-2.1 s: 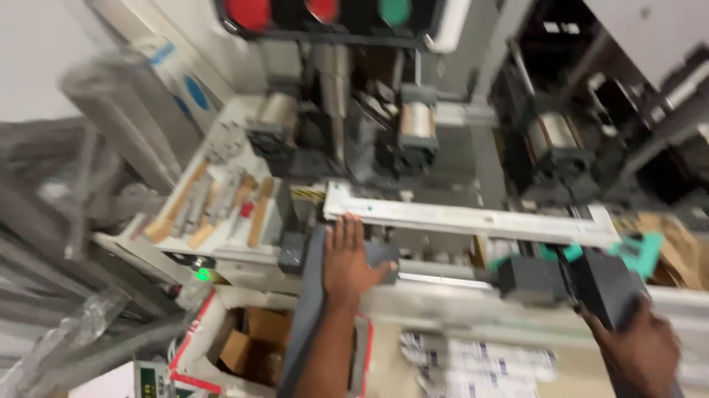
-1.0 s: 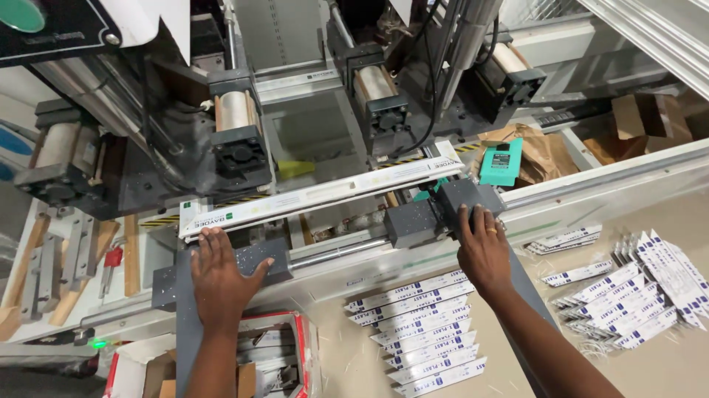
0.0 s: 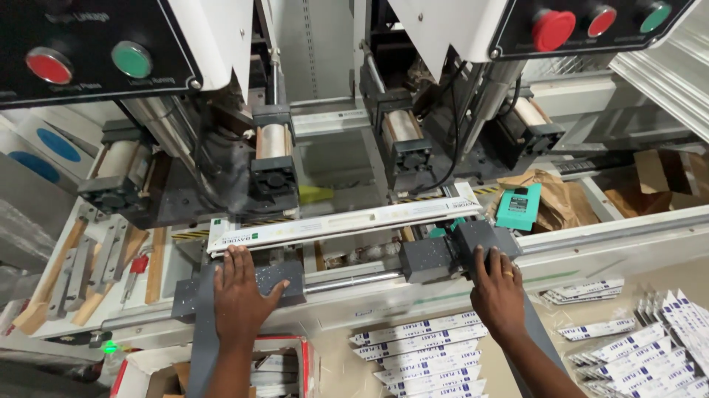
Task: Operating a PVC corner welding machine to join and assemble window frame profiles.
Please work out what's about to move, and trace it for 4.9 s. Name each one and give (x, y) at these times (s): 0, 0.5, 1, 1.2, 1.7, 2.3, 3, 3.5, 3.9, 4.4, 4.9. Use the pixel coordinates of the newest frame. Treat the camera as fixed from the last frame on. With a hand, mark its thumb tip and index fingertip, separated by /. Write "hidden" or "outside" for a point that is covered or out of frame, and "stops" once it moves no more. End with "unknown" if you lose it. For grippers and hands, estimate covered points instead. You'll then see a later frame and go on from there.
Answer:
left hand: (285, 281)/(239, 246) (285, 281)/(238, 247) (286, 282)/(238, 247) (286, 283)/(238, 247) (272, 273)/(249, 249) (294, 286)/(273, 244) (368, 274)/(347, 232) (360, 246)/(350, 226) (348, 239)/(347, 225) (342, 235)/(344, 226) (351, 249)/(348, 214)

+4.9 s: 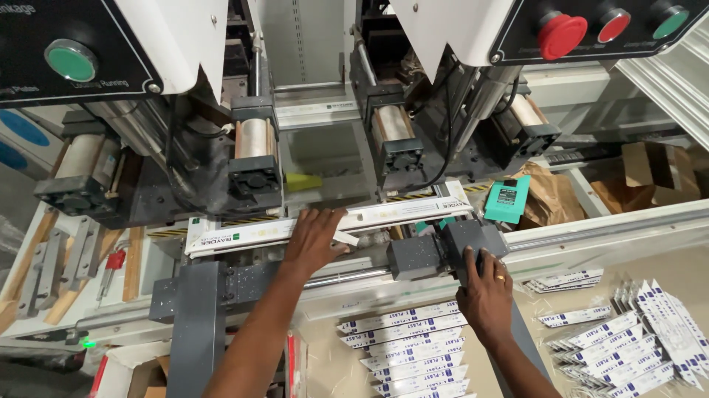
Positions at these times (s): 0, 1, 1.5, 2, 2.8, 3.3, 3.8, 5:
small white PVC offcut: (345, 238) (389, 293) (337, 322) hidden hidden hidden hidden hidden
left hand: (344, 247)/(342, 212) (397, 311)/(386, 290) (340, 345)/(318, 318) outside unknown
right hand: (464, 289)/(471, 248) (462, 289)/(470, 246) (471, 288)/(477, 249) (483, 293)/(487, 259) (488, 301)/(495, 267) (493, 299)/(499, 266) (488, 301)/(486, 264) (474, 293)/(483, 255)

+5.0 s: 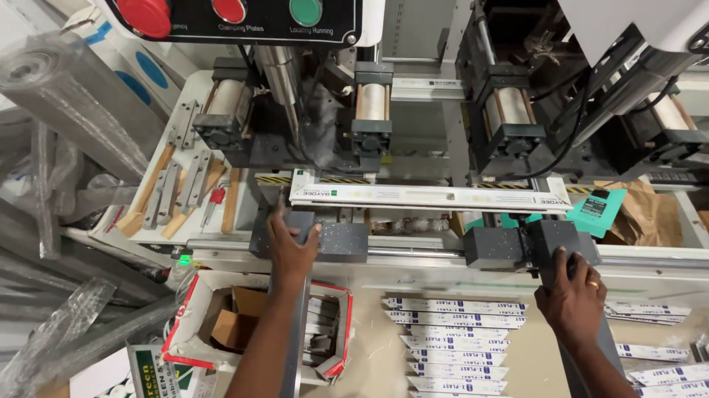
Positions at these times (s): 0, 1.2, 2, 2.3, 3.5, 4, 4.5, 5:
left hand: (319, 230)/(286, 202) (302, 210)/(296, 201) (466, 333)/(468, 317) outside (341, 261)/(323, 217) (362, 262)/(344, 215) (365, 264)/(353, 223) (370, 268)/(358, 222)
right hand: (541, 288)/(561, 249) (545, 289)/(566, 251) (576, 305)/(587, 268) (577, 310)/(592, 274) (583, 310)/(594, 274) (576, 309)/(592, 271) (573, 310)/(593, 271) (566, 309)/(590, 268)

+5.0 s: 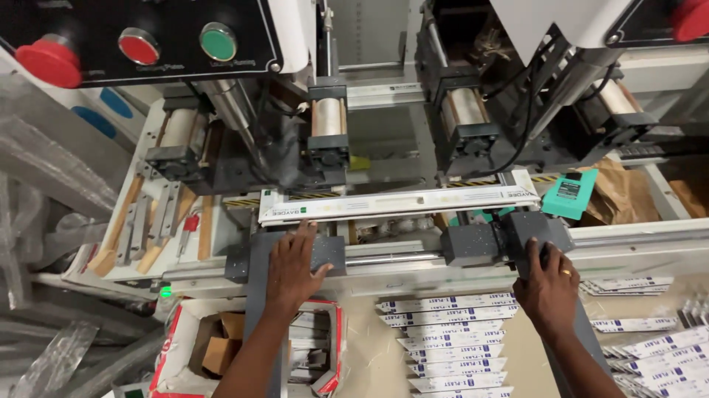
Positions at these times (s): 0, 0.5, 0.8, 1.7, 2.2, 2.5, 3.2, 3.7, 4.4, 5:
left hand: (328, 266)/(311, 222) (362, 270)/(345, 218) (354, 260)/(342, 217) (326, 221)/(326, 215) (337, 214)/(350, 213) (282, 227)/(289, 219) (384, 220)/(376, 213) (437, 259)/(416, 208) (411, 328)/(421, 299) (327, 284)/(322, 274)

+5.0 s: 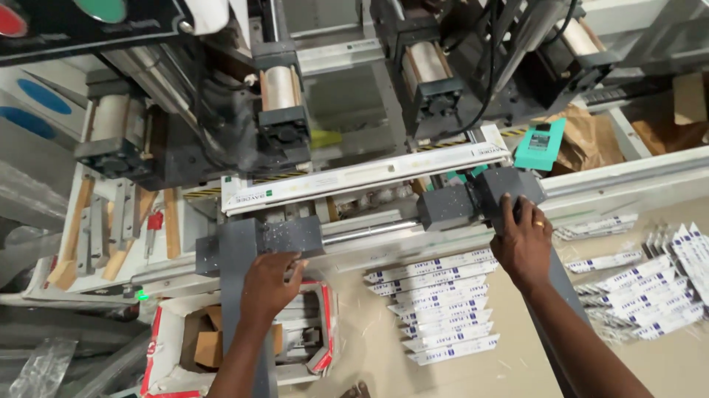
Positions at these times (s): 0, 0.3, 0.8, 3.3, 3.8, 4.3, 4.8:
right hand: (497, 238)/(507, 196) (496, 240)/(507, 195) (494, 238)/(506, 195) (506, 231)/(507, 197) (508, 230)/(509, 197) (513, 229)/(514, 196) (503, 233)/(504, 199)

